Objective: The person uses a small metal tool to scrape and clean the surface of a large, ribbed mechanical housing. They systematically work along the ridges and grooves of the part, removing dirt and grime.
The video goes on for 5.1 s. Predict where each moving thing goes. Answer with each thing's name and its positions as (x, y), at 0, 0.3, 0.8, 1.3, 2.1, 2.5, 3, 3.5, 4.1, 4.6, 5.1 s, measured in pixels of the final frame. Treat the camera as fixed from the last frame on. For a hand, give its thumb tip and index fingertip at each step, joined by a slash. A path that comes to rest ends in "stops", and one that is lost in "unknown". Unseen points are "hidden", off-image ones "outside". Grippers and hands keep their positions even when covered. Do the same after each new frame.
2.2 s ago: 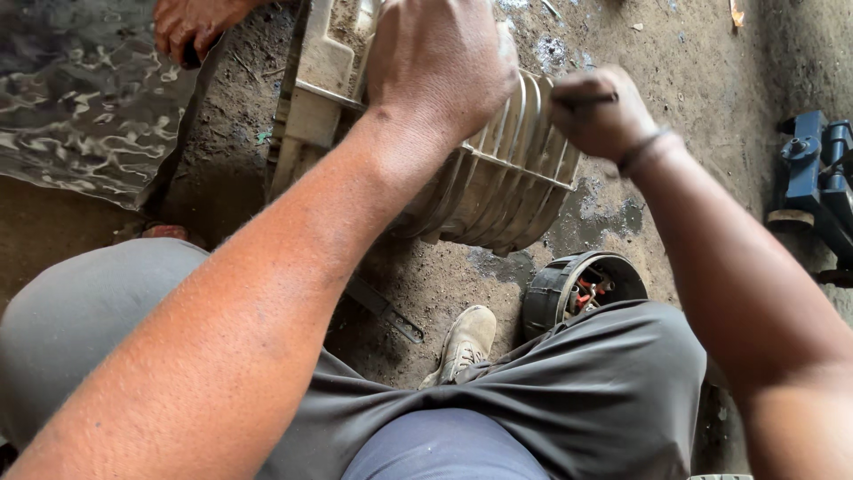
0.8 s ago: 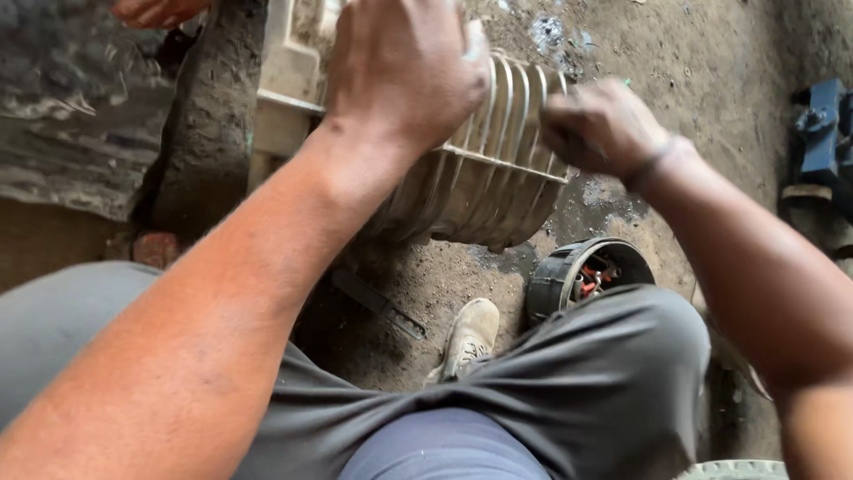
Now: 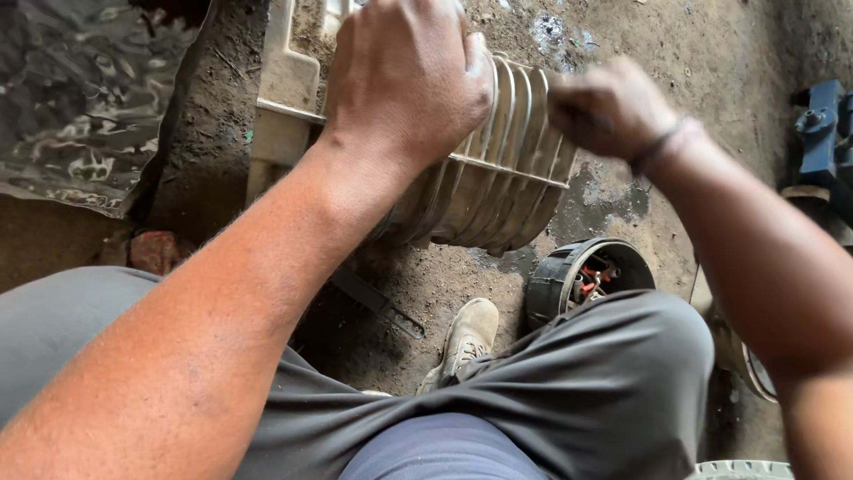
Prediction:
large ribbed metal gearbox housing: (407, 117) (408, 116) (410, 115) (419, 114) (413, 110) (433, 111) (492, 125) (495, 123) (485, 122) (490, 124) (499, 116)
thin flat metal scraper: (576, 116) (562, 157) (576, 111) (625, 97) (587, 108) (613, 105) (605, 76) (597, 73) (561, 84) (553, 80) (580, 63)
left hand: (450, 27)/(447, 62) (450, 20)/(450, 57) (455, 14)/(456, 37) (453, 6)/(460, 41) (456, 9)/(455, 55) (461, 10)/(448, 69) (467, 62)/(434, 80) (464, 58)/(449, 72) (455, 52)/(439, 69) (461, 53)/(446, 59) (478, 45)/(455, 68)
right hand: (550, 105)/(567, 118) (545, 143)/(568, 150) (552, 111)/(565, 126) (593, 92)/(608, 104) (564, 97)/(573, 115) (580, 104)/(590, 120) (579, 85)/(579, 99) (568, 78)/(572, 83) (551, 89)/(557, 101) (554, 76)/(549, 82) (553, 73)/(555, 84)

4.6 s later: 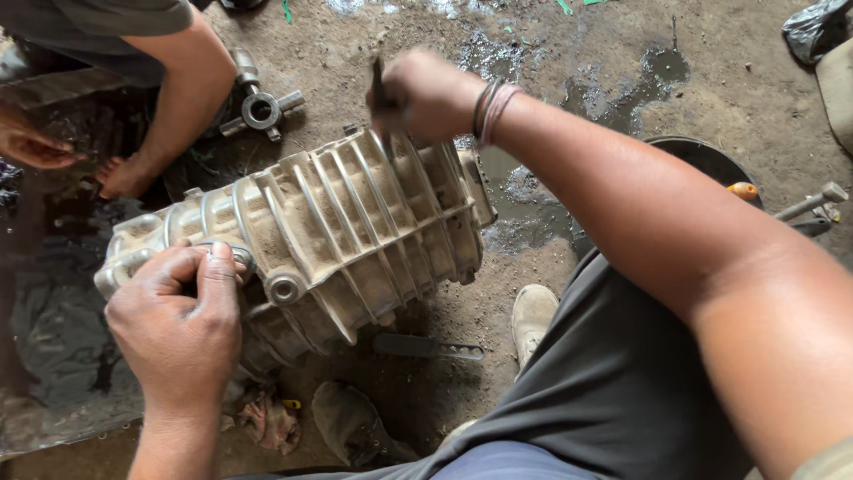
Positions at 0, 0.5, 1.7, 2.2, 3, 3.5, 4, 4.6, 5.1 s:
large ribbed metal gearbox housing: (304, 244) (297, 242) (302, 241) (293, 248) (279, 254) (281, 248) (284, 240) (283, 240) (283, 249)
thin flat metal scraper: (380, 100) (381, 73) (373, 85) (371, 103) (394, 64) (406, 63) (399, 30) (393, 59) (405, 66)
left hand: (216, 245)/(218, 250) (212, 240)/(223, 257) (203, 243)/(218, 267) (205, 247)/(213, 257) (215, 238)/(218, 263) (199, 246)/(206, 254) (201, 243)/(213, 261) stops
right hand: (378, 97)/(378, 105) (364, 107)/(379, 108) (366, 104)/(384, 114) (387, 108)/(405, 115) (389, 92)/(399, 95) (401, 89)/(403, 91) (390, 56)/(393, 57) (394, 83)/(389, 91) (399, 79)/(402, 79)

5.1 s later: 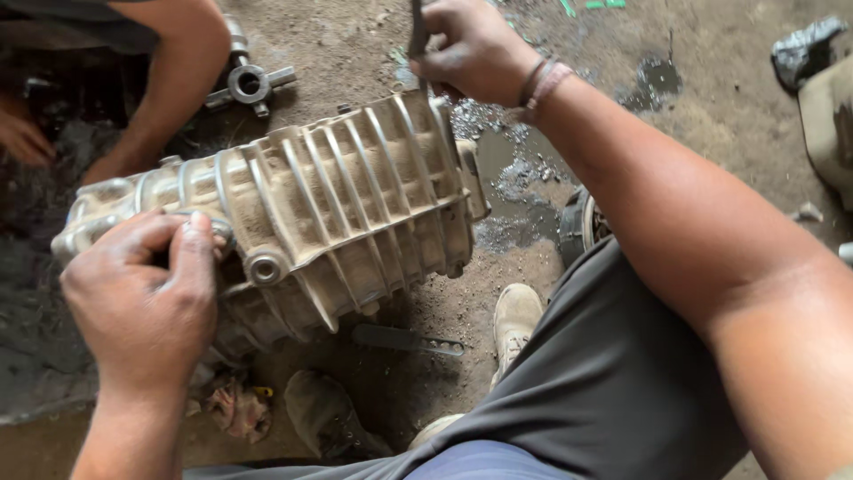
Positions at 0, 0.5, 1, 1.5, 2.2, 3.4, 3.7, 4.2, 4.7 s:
large ribbed metal gearbox housing: (280, 224) (243, 243) (233, 257) (229, 261) (240, 251) (247, 248) (246, 250) (246, 258) (247, 248)
thin flat metal scraper: (420, 47) (413, 52) (418, 65) (430, 36) (421, 32) (421, 43) (416, 55) (413, 78) (415, 21)
left hand: (195, 218)/(203, 223) (186, 212)/(186, 229) (184, 208)/(200, 248) (183, 209)/(198, 243) (197, 211)/(204, 254) (194, 213)/(190, 240) (193, 213)/(191, 238) (191, 215)/(187, 239) (187, 215)/(185, 234)
right hand: (413, 61)/(415, 61) (400, 72)/(409, 78) (395, 64)/(398, 67) (411, 69)/(407, 71) (401, 16)/(403, 28) outside/(421, 29) outside/(412, 35) outside/(409, 38) outside/(412, 13)

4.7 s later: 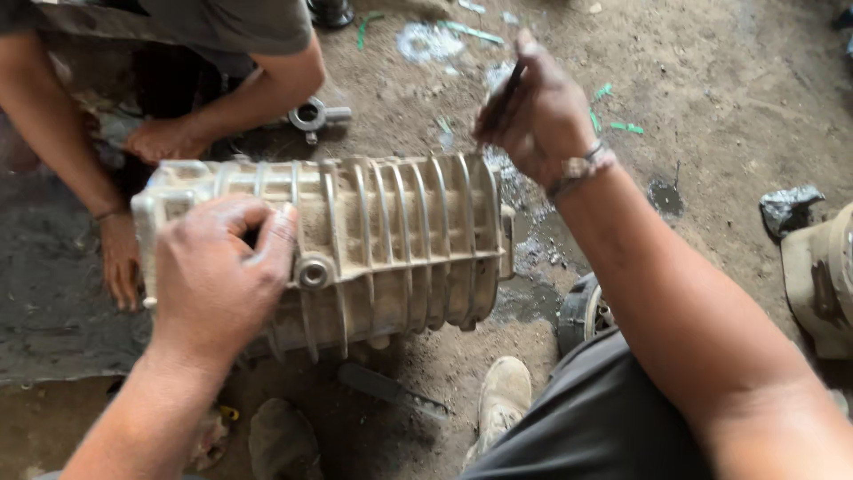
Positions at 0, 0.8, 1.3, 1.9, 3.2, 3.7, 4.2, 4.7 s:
large ribbed metal gearbox housing: (324, 251) (331, 245) (327, 234) (339, 227) (343, 224) (336, 228) stops
thin flat metal scraper: (501, 100) (497, 114) (484, 132) (490, 86) (465, 106) (481, 111) (478, 119) (476, 124)
left hand: (288, 210)/(274, 226) (277, 205)/(265, 218) (246, 204)/(253, 233) (254, 201)/(259, 238) (256, 195)/(265, 229) (262, 196)/(265, 227) stops
right hand: (521, 47)/(502, 94) (519, 65)/(498, 106) (504, 61)/(476, 102) (488, 65)/(480, 71) (468, 77)/(464, 90) (473, 91)/(465, 104) (480, 85)/(471, 105) (486, 77)/(475, 99)

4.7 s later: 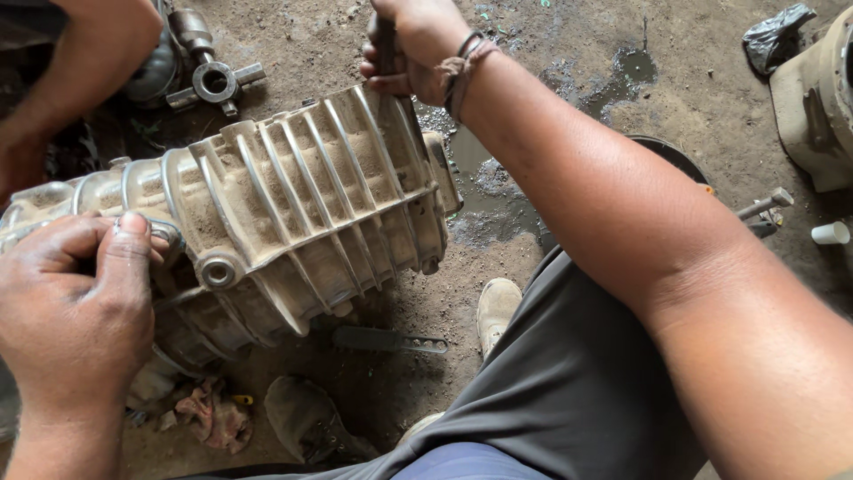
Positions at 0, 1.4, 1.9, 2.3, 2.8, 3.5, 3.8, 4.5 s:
large ribbed metal gearbox housing: (233, 227) (249, 224) (250, 221) (245, 220) (240, 229) (229, 229) (225, 229) (219, 234)
thin flat metal scraper: (385, 56) (376, 76) (389, 62) (387, 64) (383, 70) (374, 70) (379, 71) (383, 80)
left hand: (131, 216)/(154, 250) (130, 215)/(160, 246) (132, 215)/(161, 248) (125, 210)/(153, 251) (122, 214)/(153, 244) (127, 207)/(156, 241) (122, 207)/(147, 231) (122, 211)/(151, 231)
right hand: outside/(373, 26) outside/(366, 39) outside/(377, 28) (381, 0)/(371, 39) (376, 7)/(365, 45) (355, 23)/(357, 69) (356, 33)/(364, 71) (360, 47)/(371, 84)

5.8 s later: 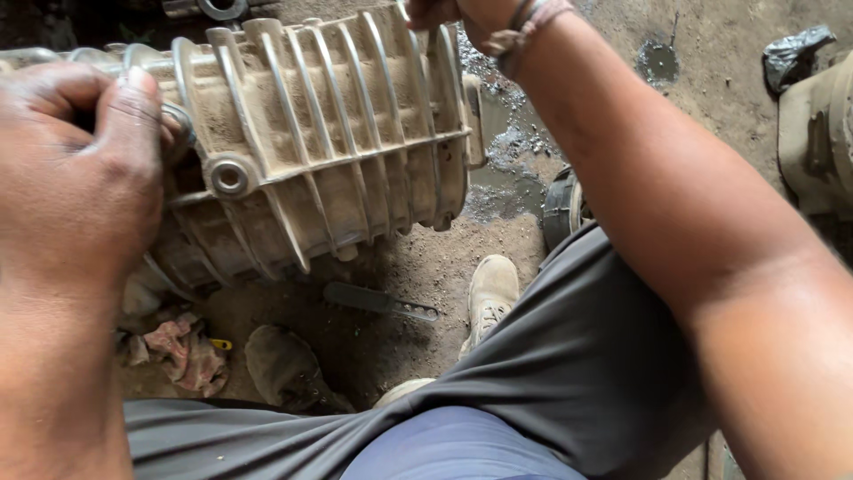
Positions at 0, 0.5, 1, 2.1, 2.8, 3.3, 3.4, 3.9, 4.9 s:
thin flat metal scraper: hidden (449, 5) (441, 2) (443, 5) (454, 22) (467, 3) (465, 4) outside hidden
left hand: (145, 74)/(169, 108) (142, 67)/(166, 116) (139, 79)/(161, 110) (136, 93)/(156, 107) (136, 88)/(150, 99) (139, 90)/(150, 100) (141, 90)/(153, 100) (134, 82)/(149, 94) (142, 78)/(159, 103)

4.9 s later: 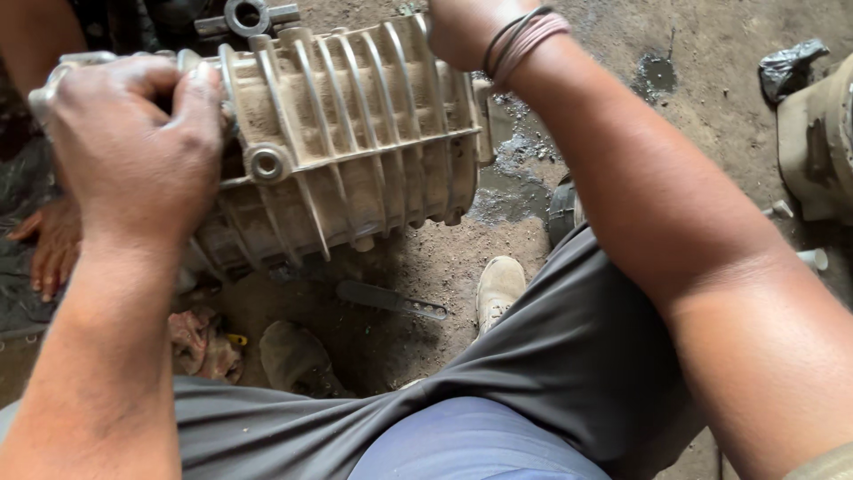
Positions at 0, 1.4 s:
right hand: (444, 21)/(446, 31) (435, 29)/(447, 57)

